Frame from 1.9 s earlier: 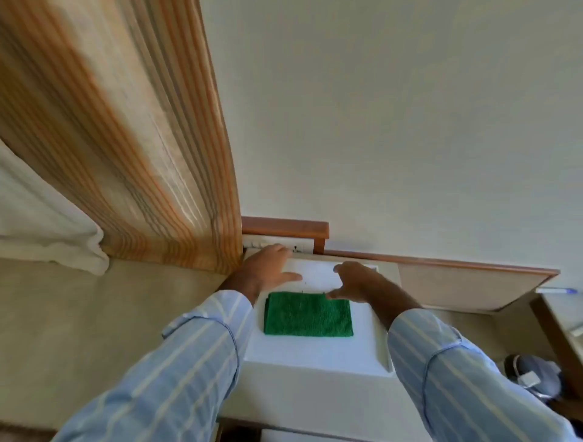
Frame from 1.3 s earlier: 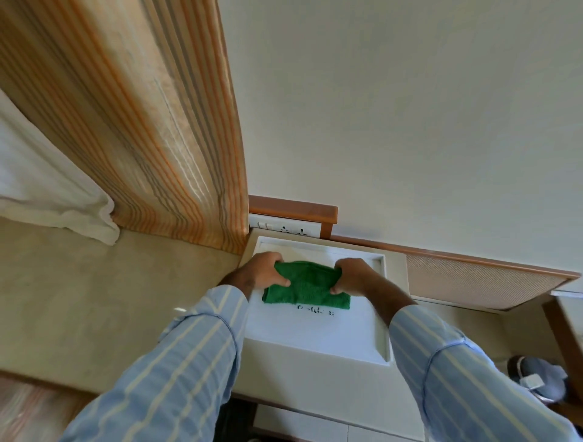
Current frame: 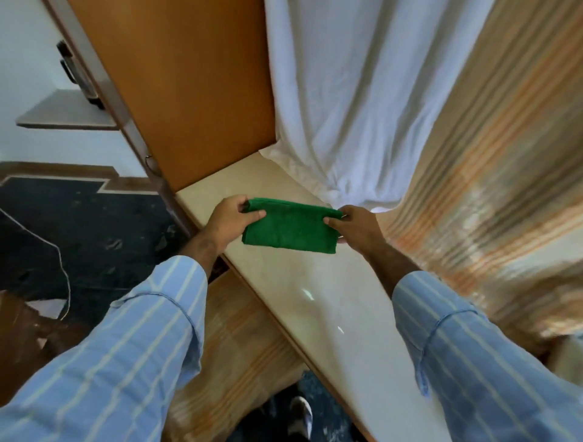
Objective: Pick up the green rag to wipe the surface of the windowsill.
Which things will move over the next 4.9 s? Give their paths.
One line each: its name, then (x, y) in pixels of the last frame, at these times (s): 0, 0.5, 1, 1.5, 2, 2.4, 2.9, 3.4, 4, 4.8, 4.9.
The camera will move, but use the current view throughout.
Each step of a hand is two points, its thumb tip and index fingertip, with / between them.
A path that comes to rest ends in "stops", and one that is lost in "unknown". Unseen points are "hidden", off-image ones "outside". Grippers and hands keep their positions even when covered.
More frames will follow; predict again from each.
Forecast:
folded green rag: (291, 226) (273, 253) (266, 240) (267, 226) (282, 209) (274, 224) (272, 236) (283, 253) (285, 255) (285, 239) (289, 242)
left hand: (264, 214)/(263, 207) (255, 235)/(247, 227) (284, 239)/(258, 230) (281, 233)/(266, 213) (297, 220)/(282, 199) (288, 238)/(276, 213) (282, 250)/(276, 223) (290, 273)/(292, 243) (293, 274)/(292, 244) (302, 247)/(282, 226) (306, 250)/(287, 229)
right hand: (326, 221)/(334, 225) (295, 247)/(306, 261) (321, 243)/(329, 231) stops

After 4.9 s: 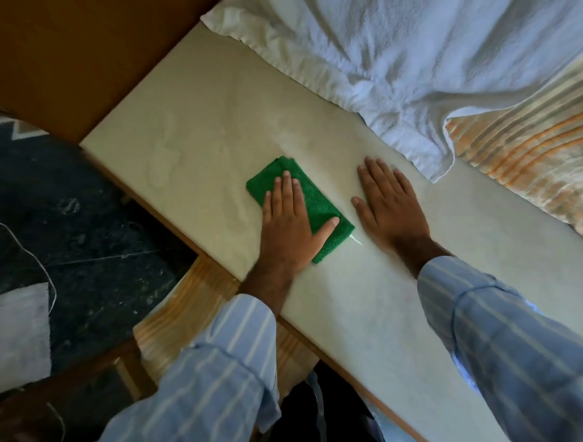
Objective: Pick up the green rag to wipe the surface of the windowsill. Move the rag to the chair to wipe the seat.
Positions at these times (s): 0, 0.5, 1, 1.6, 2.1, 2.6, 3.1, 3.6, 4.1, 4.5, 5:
folded green rag: (301, 209) (298, 208) (201, 292) (203, 303) (211, 291) (211, 291) (250, 377) (141, 313) (224, 379) (169, 373) (199, 386)
left hand: (335, 219)/(292, 181) (266, 194)/(255, 191) (166, 315)/(162, 301) (175, 315)/(173, 315) (219, 309)/(209, 287) (215, 305)/(218, 281) (252, 399)/(259, 370) (140, 334)/(135, 320) (234, 405)/(231, 369) (159, 392)/(151, 381) (213, 402)/(205, 381)
right hand: (358, 197)/(366, 165) (313, 229)/(329, 220) (225, 286)/(232, 269) (224, 289)/(232, 279) (245, 280)/(244, 263) (247, 279)/(242, 264) (246, 284)/(236, 265) (239, 289)/(239, 264) stops

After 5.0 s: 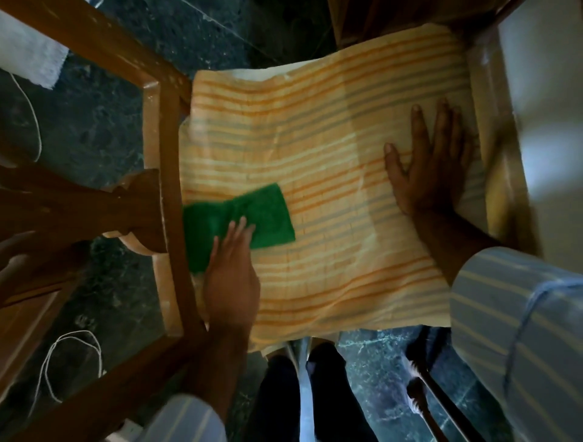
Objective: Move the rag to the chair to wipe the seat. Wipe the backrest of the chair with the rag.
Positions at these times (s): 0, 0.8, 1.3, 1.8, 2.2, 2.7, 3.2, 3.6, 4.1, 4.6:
folded green rag: (237, 226) (312, 158) (320, 187) (328, 161) hidden hidden hidden outside hidden hidden
left hand: (241, 261)/(247, 226) (310, 195)/(333, 157) (279, 183)/(244, 182) (284, 139)/(267, 136) unknown
right hand: (392, 143)/(424, 106) (393, 144)/(426, 106) (371, 151)/(382, 161) (364, 145)/(371, 147) outside unknown

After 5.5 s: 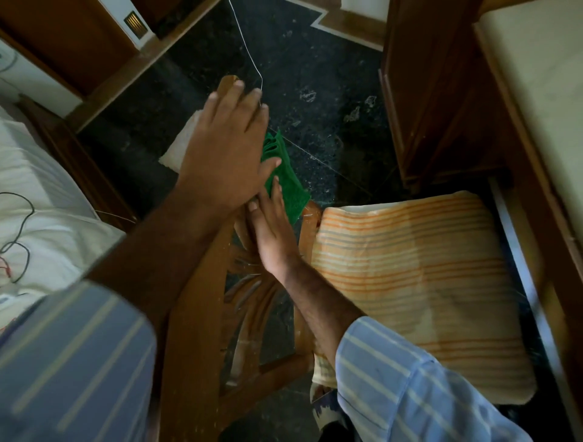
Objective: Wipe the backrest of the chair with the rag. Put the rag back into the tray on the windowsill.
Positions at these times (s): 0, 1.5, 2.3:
folded green rag: (284, 175) outside hidden
left hand: (280, 156)/(260, 97) outside unknown
right hand: (251, 198)/(257, 173) outside unknown

